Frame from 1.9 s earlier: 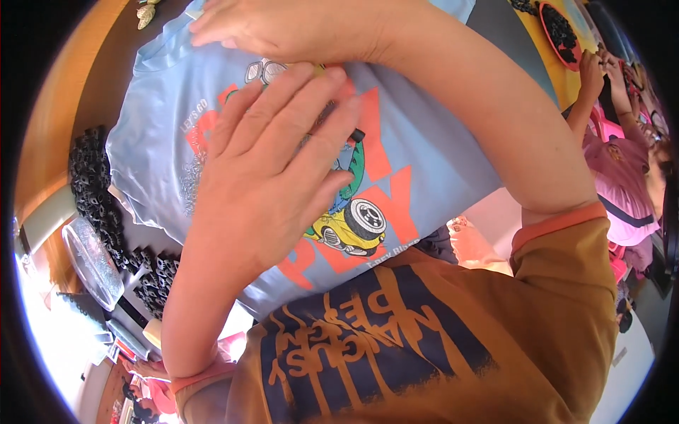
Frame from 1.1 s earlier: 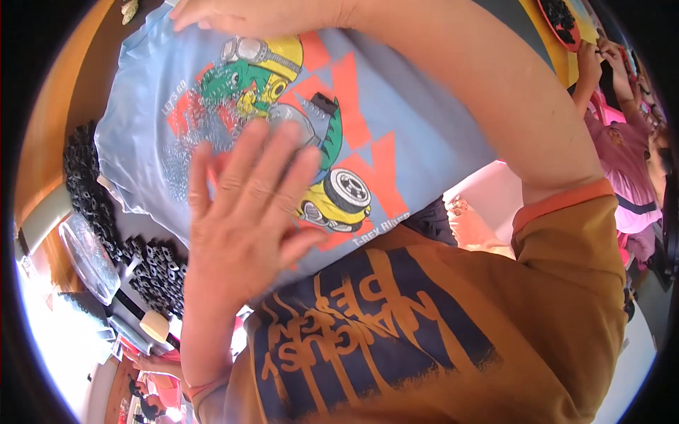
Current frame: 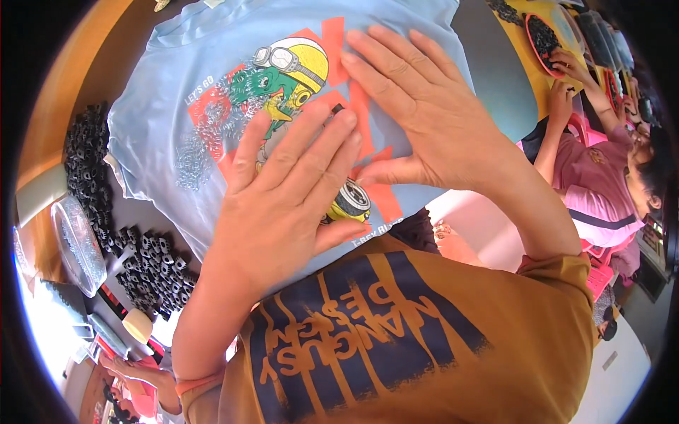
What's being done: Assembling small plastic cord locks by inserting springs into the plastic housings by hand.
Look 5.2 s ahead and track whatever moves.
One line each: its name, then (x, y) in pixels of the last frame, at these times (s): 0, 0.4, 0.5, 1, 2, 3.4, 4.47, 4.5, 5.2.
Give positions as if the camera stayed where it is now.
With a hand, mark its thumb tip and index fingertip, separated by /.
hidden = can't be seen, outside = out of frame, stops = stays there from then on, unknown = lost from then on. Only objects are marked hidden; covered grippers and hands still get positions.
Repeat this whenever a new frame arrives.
black plastic cord lock piece: (337, 109) (337, 109) (337, 109) (321, 107) (356, 55) hidden hidden hidden hidden
left hand: (348, 224)/(344, 136) (293, 206)/(268, 127) (308, 210)/(283, 129) (317, 218)/(300, 134) (270, 233)/(229, 185) (134, 277)/(121, 270) (213, 221)/(202, 192) (218, 222)/(208, 192) (220, 218)/(210, 183)
right hand: (364, 173)/(347, 58) (364, 169)/(345, 58) (359, 156)/(333, 68) (338, 112)/(339, 96) (367, 60)/(367, 54) (160, 261)/(134, 249) (272, 292)/(253, 280) (271, 288)/(253, 276) (271, 280)/(258, 268)

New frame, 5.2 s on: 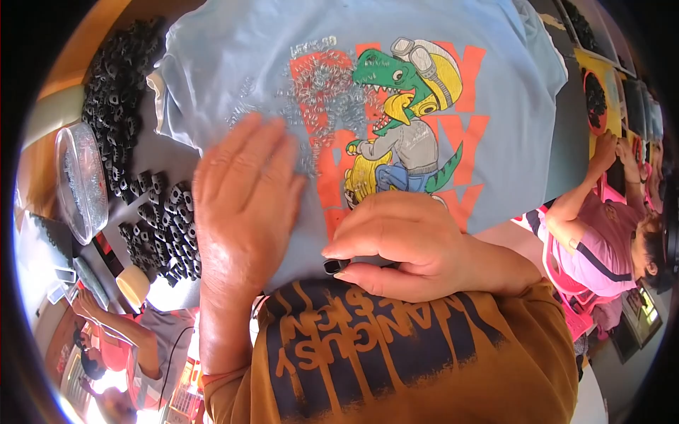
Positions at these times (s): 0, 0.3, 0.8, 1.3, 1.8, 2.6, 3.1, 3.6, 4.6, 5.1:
black cord lock housing: (335, 265) (336, 264) (336, 266) (336, 265) (349, 238) (319, 253) (317, 261) (308, 260) (320, 257) (316, 259)
small metal spring: hidden hidden hidden hidden hidden (297, 263) (310, 261) (308, 260) (320, 257) (316, 259)
left hand: (285, 187)/(292, 144) (273, 164)/(272, 116) (263, 184)/(257, 147) (241, 157)/(239, 132) (254, 118)/(253, 109) (275, 264)/(279, 239) (295, 270)/(294, 256) (272, 268)/(267, 260) (198, 246)/(166, 225) (137, 243)/(133, 237)
right hand: (346, 272)/(339, 256) (347, 272)/(340, 256) (348, 270)/(335, 255) (349, 270)/(335, 253) (359, 259)/(344, 234) (327, 266)/(323, 249) (320, 269)/(308, 253) (317, 270)/(298, 254) (323, 266)/(306, 250) (321, 267)/(304, 254)

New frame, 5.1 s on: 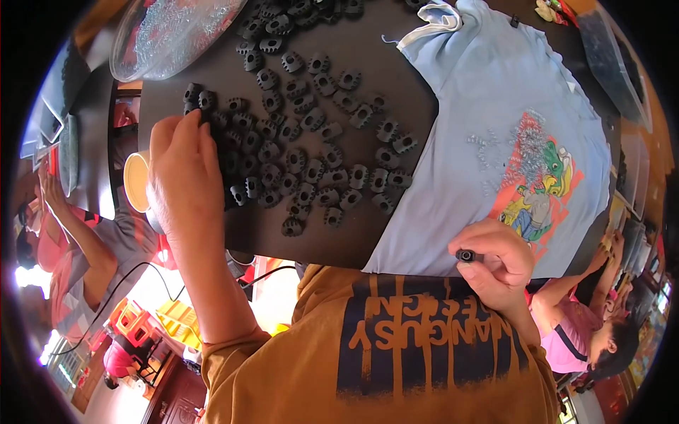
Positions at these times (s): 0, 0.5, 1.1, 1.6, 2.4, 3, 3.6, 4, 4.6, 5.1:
black cord lock housing: (466, 255) (474, 248) (500, 259) (492, 256) (498, 256) (492, 270) hidden hidden hidden hidden
small metal spring: (466, 255) (474, 247) (498, 258) hidden hidden hidden hidden hidden hidden hidden
black cord lock plunger: hidden (329, 182) (503, 251) (501, 249) (496, 253) hidden hidden hidden hidden hidden
left hand: (201, 127)/(196, 116) (309, 188)/(317, 164) (496, 257)/(505, 240) (493, 255)/(505, 231) (476, 256)/(507, 238) (461, 270)/(503, 252) (463, 265)/(497, 248) (453, 279)/(483, 264) (256, 156)/(251, 131) (219, 123)/(214, 106)
right hand: (458, 264)/(462, 247) (469, 262)/(477, 241) (494, 273)/(506, 257) (485, 271)/(497, 250) (492, 269)/(500, 261) (494, 286)/(494, 274) (637, 168)/(626, 157) unknown

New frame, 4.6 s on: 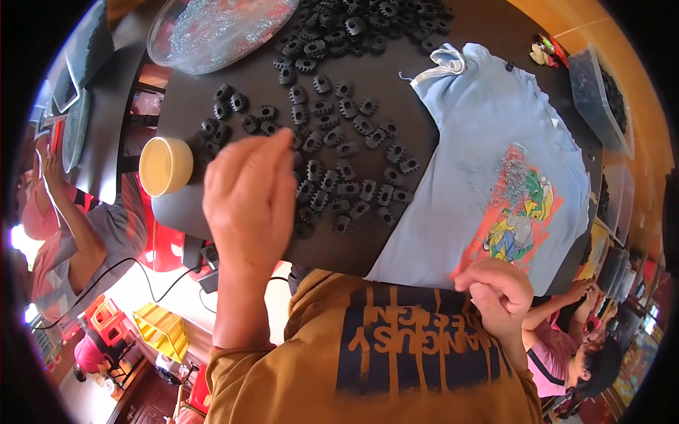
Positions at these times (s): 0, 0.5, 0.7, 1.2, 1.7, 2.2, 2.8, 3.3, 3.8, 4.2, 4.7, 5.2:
black cord lock housing: hidden hidden hidden (480, 272) (476, 272) (491, 265) (482, 266) (474, 267) (471, 267) (476, 270) (466, 273) (463, 272)
small metal spring: hidden hidden hidden hidden hidden hidden hidden (473, 266) (469, 267) (474, 269) (463, 272) (459, 271)
left hand: (281, 158)/(282, 134) (246, 125)/(243, 108) (246, 126)/(242, 118) (462, 272)/(487, 262) (478, 162)/(487, 159) (476, 203)/(491, 197) (463, 278)/(493, 265) (391, 244)/(414, 226) (302, 134)/(305, 121) (304, 128)/(305, 115) (445, 268)/(458, 250) (459, 265)/(470, 247)
right hand: (474, 283)/(471, 270) (463, 277)/(460, 262) (456, 285)/(450, 273) (471, 284)/(473, 259) (474, 282)/(476, 263) (486, 278)/(494, 256) (474, 282)/(487, 264) (465, 280)/(471, 259) (462, 277)/(469, 258) (466, 280)/(475, 260) (460, 288)/(469, 268) (458, 288)/(464, 265)

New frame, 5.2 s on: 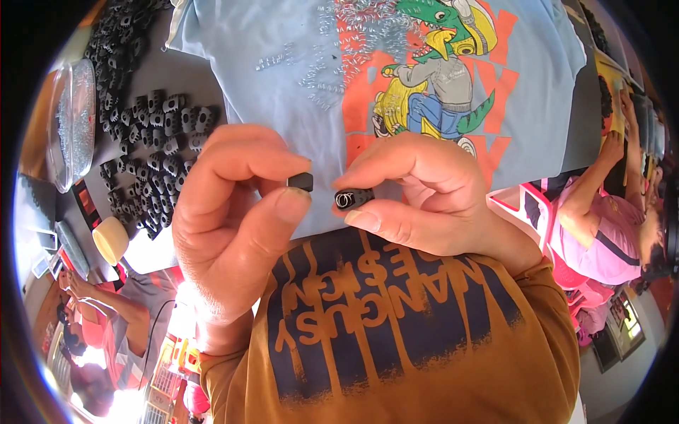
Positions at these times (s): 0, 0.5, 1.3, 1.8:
black cord lock plunger: (300, 182) (323, 190) (332, 187) (342, 186)
left hand: (304, 202)/(297, 168) (313, 205)/(319, 168) (310, 202)/(315, 174) (319, 193)/(329, 153)
right hand: (362, 224)/(342, 190) (360, 221)/(341, 188) (349, 211)/(340, 186) (351, 203)/(342, 190)

